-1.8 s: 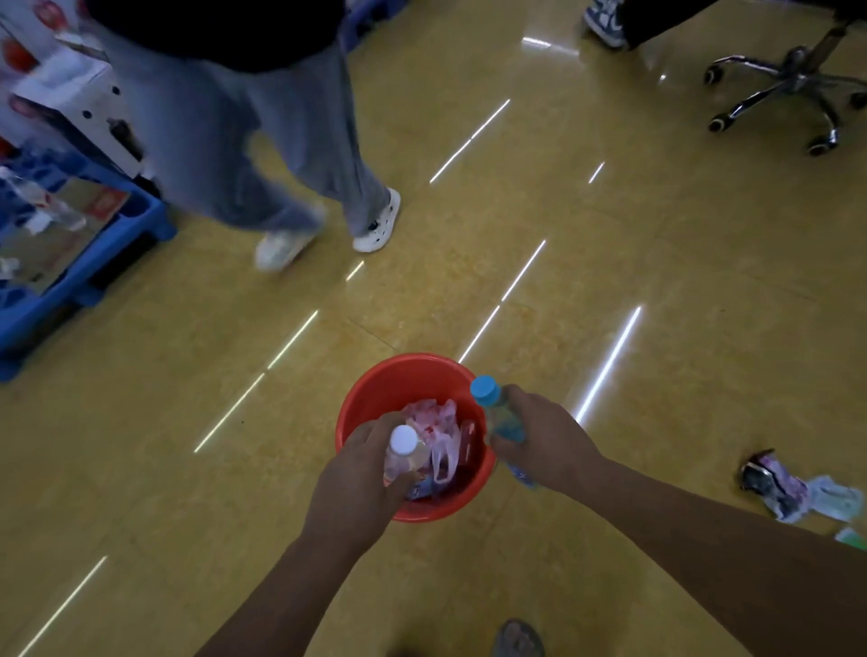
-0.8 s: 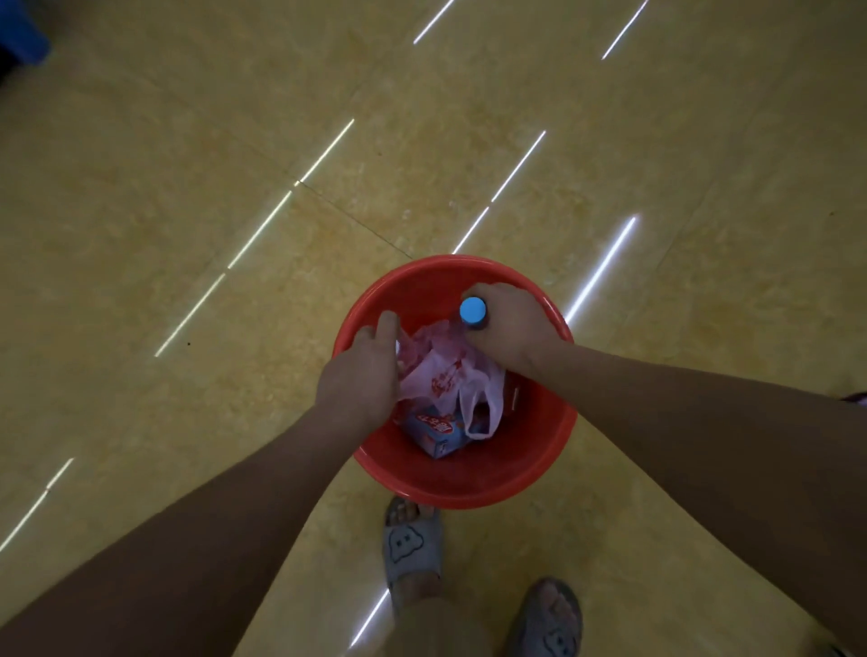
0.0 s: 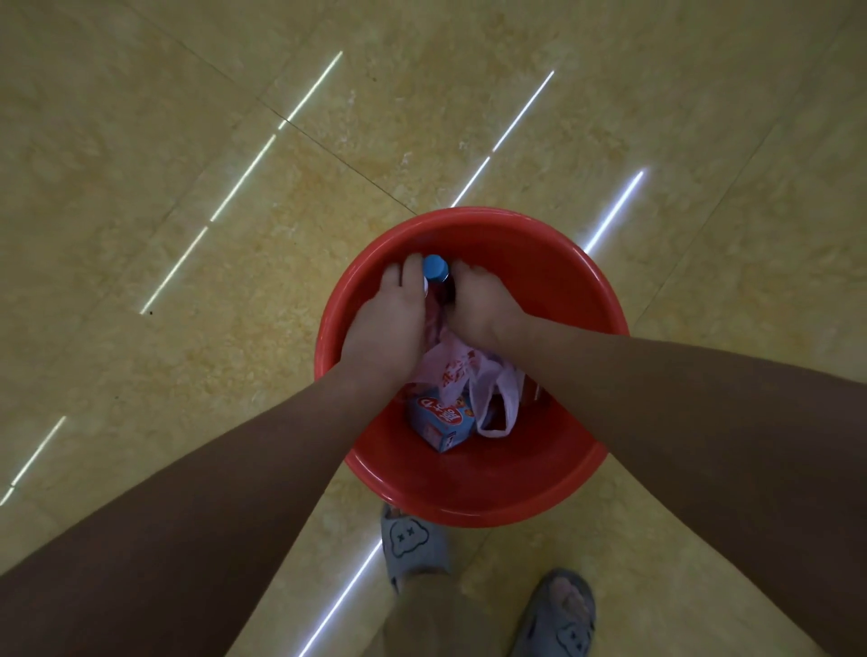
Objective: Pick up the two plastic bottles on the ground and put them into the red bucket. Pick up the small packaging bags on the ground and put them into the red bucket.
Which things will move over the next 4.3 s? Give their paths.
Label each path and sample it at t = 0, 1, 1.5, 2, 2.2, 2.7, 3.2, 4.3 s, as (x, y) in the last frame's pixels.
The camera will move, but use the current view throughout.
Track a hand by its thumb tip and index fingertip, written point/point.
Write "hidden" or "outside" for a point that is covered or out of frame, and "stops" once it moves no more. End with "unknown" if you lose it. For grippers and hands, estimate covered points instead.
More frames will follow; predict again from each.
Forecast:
left hand: (417, 313)/(417, 251) (569, 414)/(566, 340) outside outside outside outside outside outside
right hand: (448, 299)/(451, 278) (683, 341)/(656, 298) outside outside outside outside outside outside

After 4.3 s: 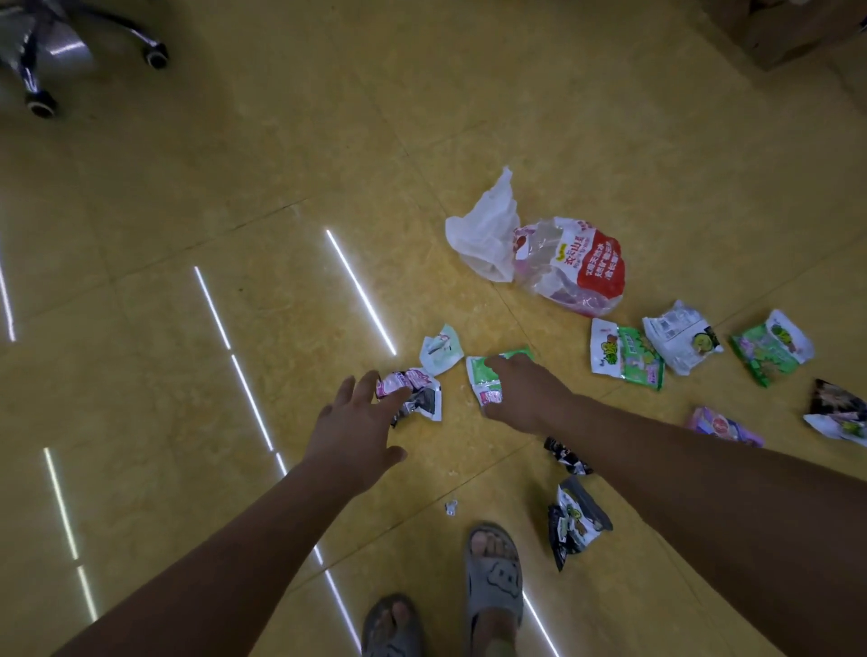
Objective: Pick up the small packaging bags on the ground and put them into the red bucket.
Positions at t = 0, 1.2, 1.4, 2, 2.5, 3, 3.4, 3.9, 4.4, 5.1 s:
pink, black and white snack bag: (410, 394) (412, 400) (394, 419) (338, 382) (222, 402) (103, 485) outside outside outside outside
small pale green sachet: (440, 350) (428, 355) (422, 363) (369, 322) (305, 326) (219, 362) (54, 431) outside outside outside
left hand: (407, 450)/(405, 380) (399, 419)/(401, 388) (377, 445)/(380, 403) (313, 421)/(315, 358) (186, 458)/(186, 370) (81, 557)/(50, 445) outside outside outside outside
right hand: (479, 410)/(488, 361) (441, 354)/(433, 354) (439, 361)/(433, 363) (398, 319)/(391, 327) (340, 318)/(330, 324) (255, 339)/(246, 351) (112, 390)/(107, 413) outside outside outside

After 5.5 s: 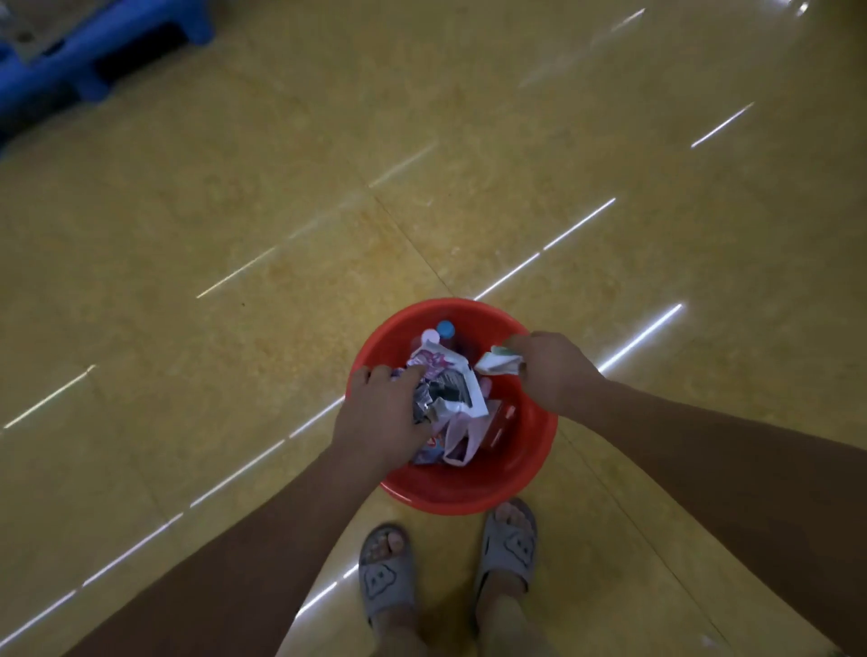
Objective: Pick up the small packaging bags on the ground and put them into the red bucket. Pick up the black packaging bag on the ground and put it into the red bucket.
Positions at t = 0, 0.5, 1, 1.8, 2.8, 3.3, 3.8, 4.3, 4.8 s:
pink, black and white snack bag: (446, 383) (435, 374) (423, 392) (433, 389) (428, 412) (428, 412) hidden hidden hidden
small pale green sachet: (499, 362) (479, 359) (469, 378) (466, 391) (495, 376) hidden hidden hidden hidden
left hand: (437, 420)/(419, 365) (434, 398)/(410, 377) (412, 409)/(400, 389) (416, 386)/(412, 389) (482, 334)/(464, 326) (593, 343)/(566, 307) (769, 447)/(727, 371) outside outside
right hand: (519, 366)/(501, 344) (495, 376)/(490, 356) (477, 394)/(485, 380) (472, 395)/(478, 386) (518, 372)/(518, 346) (607, 398)/(624, 349) (796, 530)/(832, 471) outside outside

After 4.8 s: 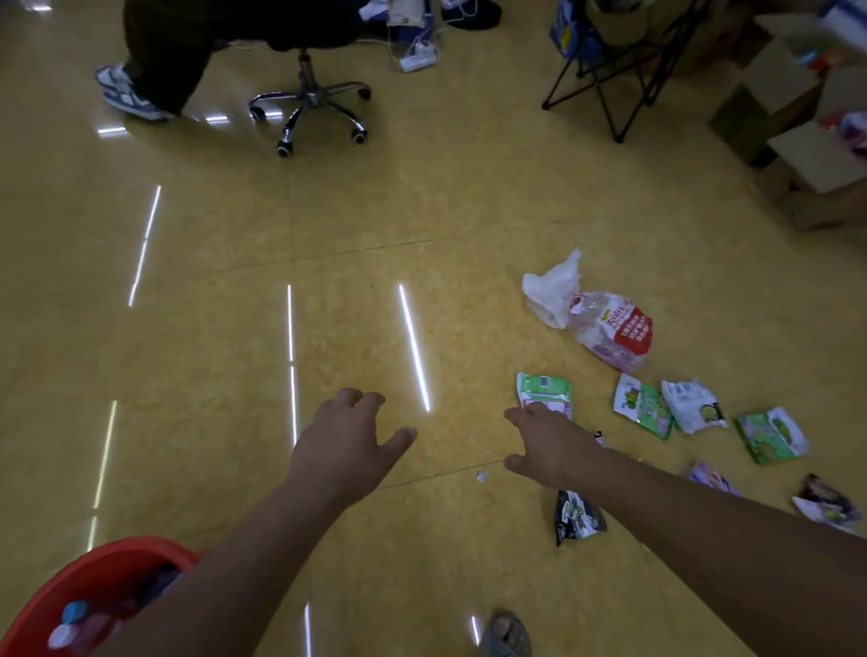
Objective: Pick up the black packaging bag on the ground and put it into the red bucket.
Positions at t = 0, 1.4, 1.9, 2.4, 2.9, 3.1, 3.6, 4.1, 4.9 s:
black and silver snack bag: hidden (594, 460) (594, 460) (594, 460) (594, 460) (600, 463) (583, 462) (592, 444) (558, 380)
black snack bag with green lettering: (577, 517) (577, 517) (577, 517) (577, 517) (577, 517) (568, 512) (579, 511) (611, 500) (593, 432)
left hand: (414, 424)/(383, 390) (611, 437)/(599, 410) (611, 446)/(605, 421) (597, 473)/(601, 458) (599, 476)/(616, 440) (597, 480)/(613, 446) (586, 469)/(590, 446) (597, 450)/(602, 423) (568, 385)/(568, 354)
right hand: (501, 456)/(506, 407) (674, 511)/(693, 490) (640, 511)/(654, 499) (601, 519)/(601, 507) (583, 507)/(596, 497) (588, 510)/(588, 499) (601, 512)/(600, 514) (638, 508)/(637, 505) (624, 433)/(618, 427)

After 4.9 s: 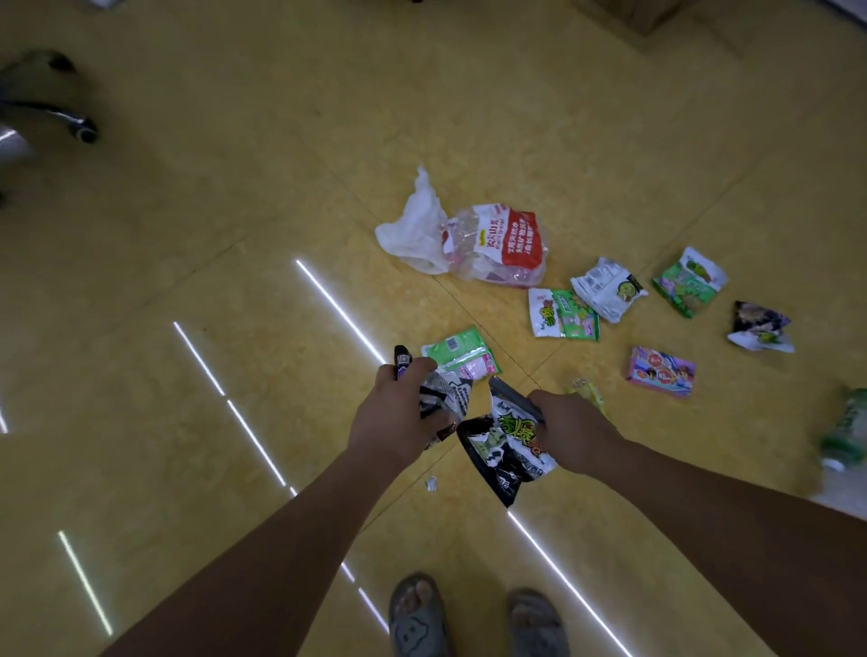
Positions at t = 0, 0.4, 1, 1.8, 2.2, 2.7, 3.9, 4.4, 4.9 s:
black and silver snack bag: (440, 394) (397, 457) (334, 552) outside outside outside outside outside outside
black snack bag with green lettering: (507, 442) (487, 462) (431, 517) outside outside outside outside outside outside
left hand: (449, 410)/(434, 363) (377, 450)/(382, 405) (291, 569)/(292, 500) outside outside outside outside outside outside
right hand: (543, 423)/(534, 419) (519, 432)/(515, 427) (460, 465)/(450, 464) outside outside outside outside outside outside

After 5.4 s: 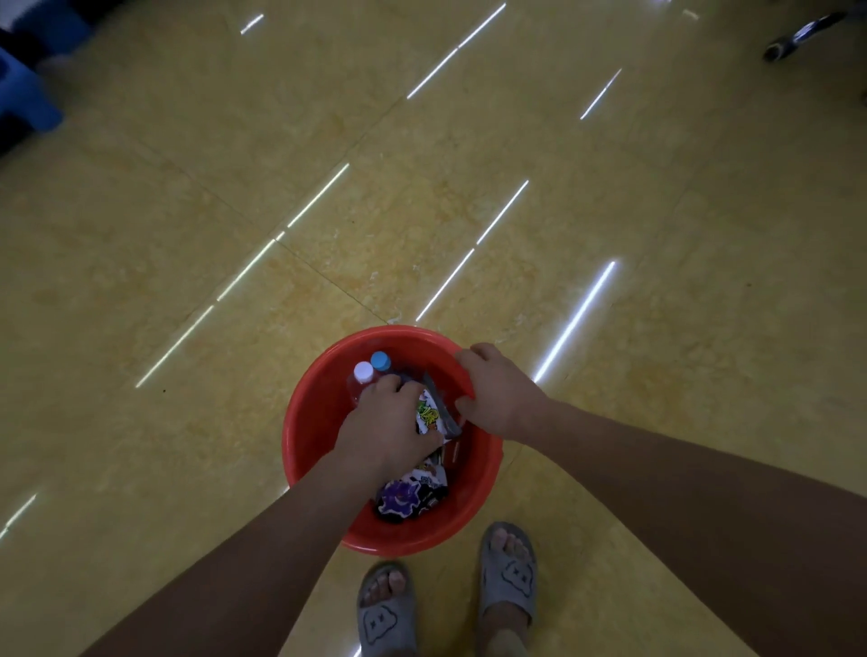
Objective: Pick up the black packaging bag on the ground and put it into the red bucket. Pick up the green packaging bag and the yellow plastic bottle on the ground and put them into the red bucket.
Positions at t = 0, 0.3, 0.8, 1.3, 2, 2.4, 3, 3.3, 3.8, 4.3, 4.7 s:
left hand: (445, 431)/(422, 383) (487, 417)/(465, 348) (591, 446)/(576, 356) outside outside outside outside outside outside outside (856, 625)/outside
right hand: (460, 399)/(454, 350) (512, 387)/(518, 316) (625, 445)/(647, 368) outside outside outside outside outside outside outside outside

